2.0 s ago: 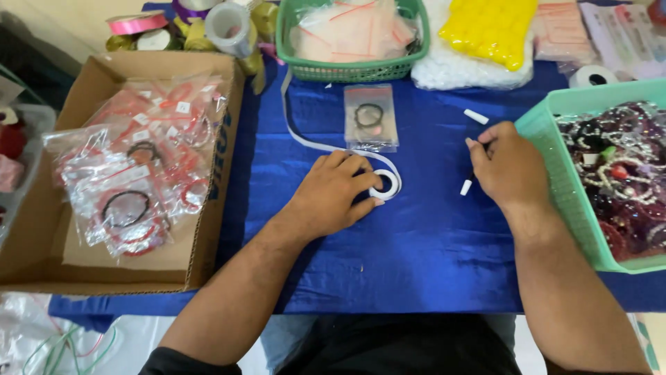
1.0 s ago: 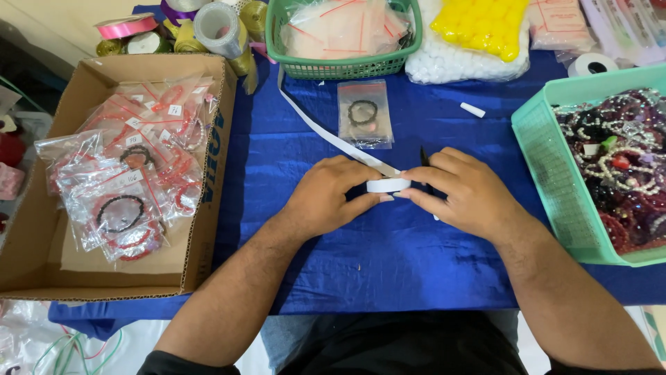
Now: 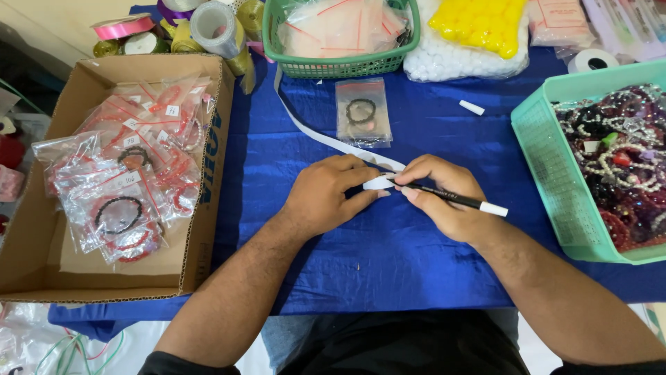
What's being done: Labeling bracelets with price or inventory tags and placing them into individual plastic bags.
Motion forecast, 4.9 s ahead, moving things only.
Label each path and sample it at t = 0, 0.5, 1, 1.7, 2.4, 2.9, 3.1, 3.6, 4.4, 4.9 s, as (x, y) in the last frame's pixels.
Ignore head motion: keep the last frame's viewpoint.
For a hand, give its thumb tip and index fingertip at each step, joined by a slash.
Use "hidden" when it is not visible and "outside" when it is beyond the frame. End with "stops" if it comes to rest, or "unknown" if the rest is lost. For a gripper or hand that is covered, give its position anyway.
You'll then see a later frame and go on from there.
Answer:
black marker pen with white end: (450, 196) (442, 203) (439, 203) (443, 203) (448, 199) (451, 199) (451, 198) (472, 148) stops
right hand: (410, 191)/(402, 182) (402, 194)/(404, 186) (402, 195)/(402, 185) (403, 196)/(405, 190) (411, 190)/(409, 182) (410, 190)/(411, 184) (412, 190)/(411, 185) (466, 135)/(480, 116) (386, 194)/(394, 172) (387, 189)/(390, 163)

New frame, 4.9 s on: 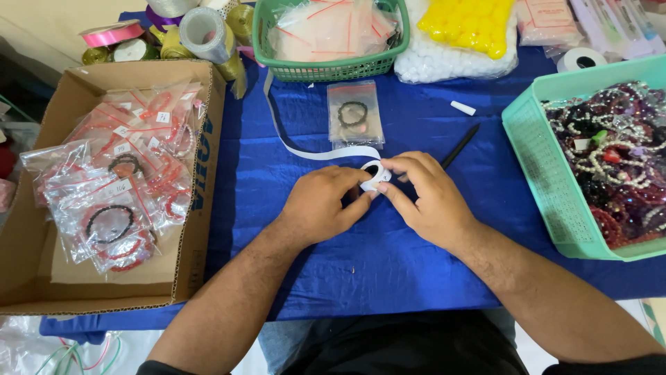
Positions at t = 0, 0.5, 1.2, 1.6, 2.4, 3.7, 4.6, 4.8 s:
clear zip bag with dark beaded bracelet: (354, 112) (354, 112) (354, 112) (354, 112) (375, 104) (389, 191) stops
small white handwritten label: (383, 177) (383, 176) (388, 174) (405, 159) (412, 152) (402, 167) (406, 164) (398, 165)
left hand: (371, 199)/(370, 181) (372, 197)/(371, 179) (370, 195)/(369, 178) (378, 206)/(373, 177) (388, 109)/(368, 92) (378, 161)/(386, 165) (385, 166)/(391, 170) (391, 174)/(390, 172)
right hand: (381, 189)/(383, 163) (382, 186)/(385, 166) (391, 180)/(394, 176) (403, 168)/(414, 157) (412, 160)/(422, 157) (416, 164)/(412, 165) (411, 167)/(430, 154) (412, 166)/(427, 156)

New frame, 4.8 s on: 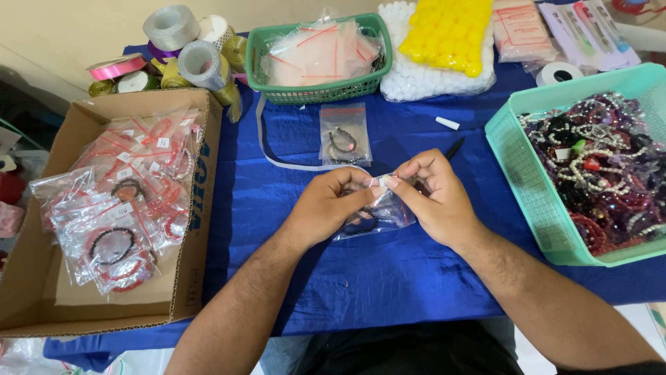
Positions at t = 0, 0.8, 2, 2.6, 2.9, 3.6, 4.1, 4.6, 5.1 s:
black marker pen with white end: (453, 150) (453, 150) (453, 150) (453, 150) (432, 174) (361, 169) (371, 187) (376, 187) (380, 191)
clear zip bag with dark beaded bracelet: (373, 209) (246, 191) (112, 262) stops
small white handwritten label: (382, 182) (240, 145) hidden hidden hidden hidden hidden hidden hidden
left hand: (375, 192)/(375, 190) (229, 172)/(232, 164) (344, 216)/(332, 192) (364, 216)/(357, 202) (366, 223)/(356, 204) (372, 230)/(364, 201) (367, 221)/(363, 200) stops
right hand: (395, 183)/(409, 173) (411, 171)/(418, 161) (431, 157)/(451, 143) (426, 161)/(446, 150) (432, 162)/(451, 162) (381, 218)/(376, 195) (384, 216)/(383, 196) (388, 214)/(389, 194) (390, 213)/(389, 195)

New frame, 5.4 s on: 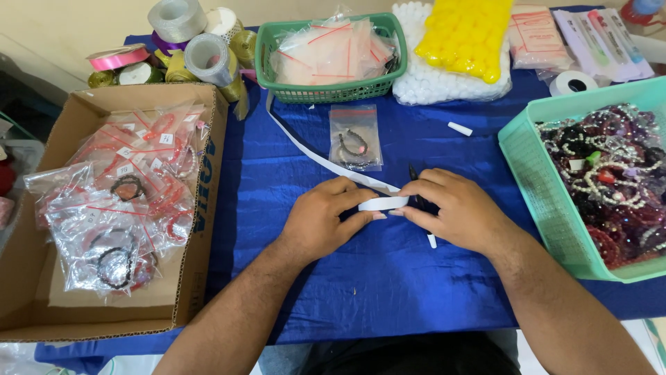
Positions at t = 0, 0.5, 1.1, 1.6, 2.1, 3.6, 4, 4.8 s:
black marker pen with white end: (421, 203) (428, 187) (447, 227) (436, 227) (432, 228) (443, 222) (442, 223) (456, 176)
right hand: (403, 215)/(404, 197) (426, 199)/(415, 170) (400, 218)/(391, 214) (398, 218)/(395, 209) (394, 221)/(390, 213) (402, 215)/(400, 209) (402, 214)/(401, 207) (472, 169)/(463, 146)

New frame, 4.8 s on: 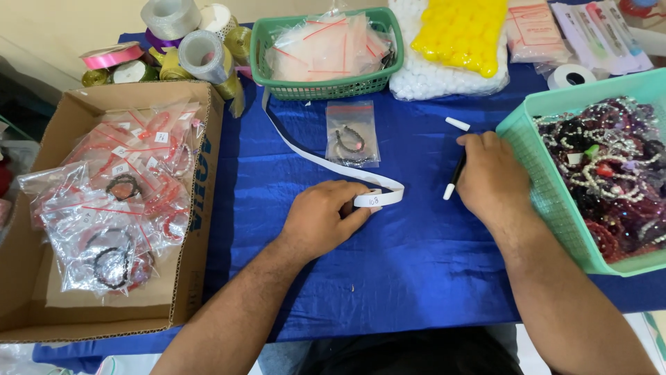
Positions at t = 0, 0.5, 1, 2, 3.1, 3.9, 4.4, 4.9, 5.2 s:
white label roll: (368, 200) (368, 199) (375, 187) (368, 186) (375, 197) stops
black marker pen with white end: (457, 172) (465, 155) stops
clear zip bag with dark bracelet with pale pink bead: (351, 134) (351, 134) (351, 134) (351, 134) (351, 134) (370, 130) (384, 192) (382, 213) (388, 216)
small white handwritten label: (375, 200) (374, 200) (387, 191) (379, 197) (406, 167) (417, 166) (420, 175) (398, 187) (397, 188)
left hand: (373, 211)/(370, 196) (370, 211)/(368, 195) (371, 216)/(373, 190) (373, 204)/(370, 188) (382, 190)/(372, 180) (369, 124)/(362, 122) (381, 173)/(389, 171) (382, 187)/(387, 189) (382, 190)/(391, 192)
right hand: (473, 164)/(464, 142) (404, 188)/(406, 177) (381, 205)/(391, 181) (386, 204)/(392, 193) (428, 161)/(415, 164) (432, 165)/(432, 167) (440, 170)/(439, 172) (415, 183)/(409, 185) (411, 184)/(406, 184)

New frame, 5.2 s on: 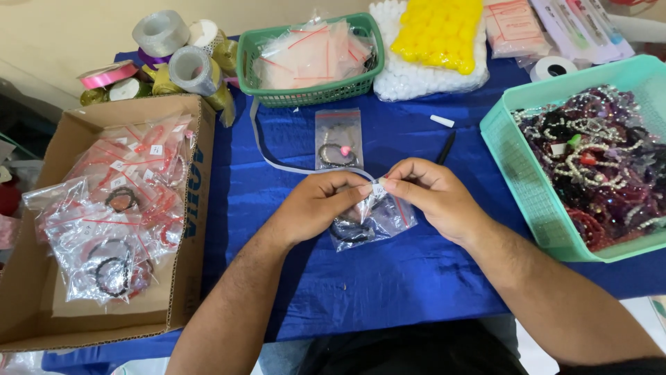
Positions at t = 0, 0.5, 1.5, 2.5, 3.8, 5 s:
black marker pen with white end: (444, 152) (444, 152) (444, 152) (444, 152) hidden (437, 172)
clear zip bag with dark bracelet with pale pink bead: (371, 217) (372, 216) (367, 214) (368, 218) (159, 237) (151, 272)
small white handwritten label: (379, 190) (377, 187) (376, 187) (373, 187) (155, 200) (170, 238)
left hand: (363, 192)/(373, 194) (368, 196)/(375, 195) (363, 194)/(367, 193) (365, 194)/(368, 200) (136, 210)/(152, 214) (363, 202)/(351, 187)
right hand: (392, 184)/(388, 185) (387, 189)/(393, 189) (393, 177)/(385, 161) (384, 185)/(385, 189) (400, 170)/(402, 164) (429, 160)/(454, 147)

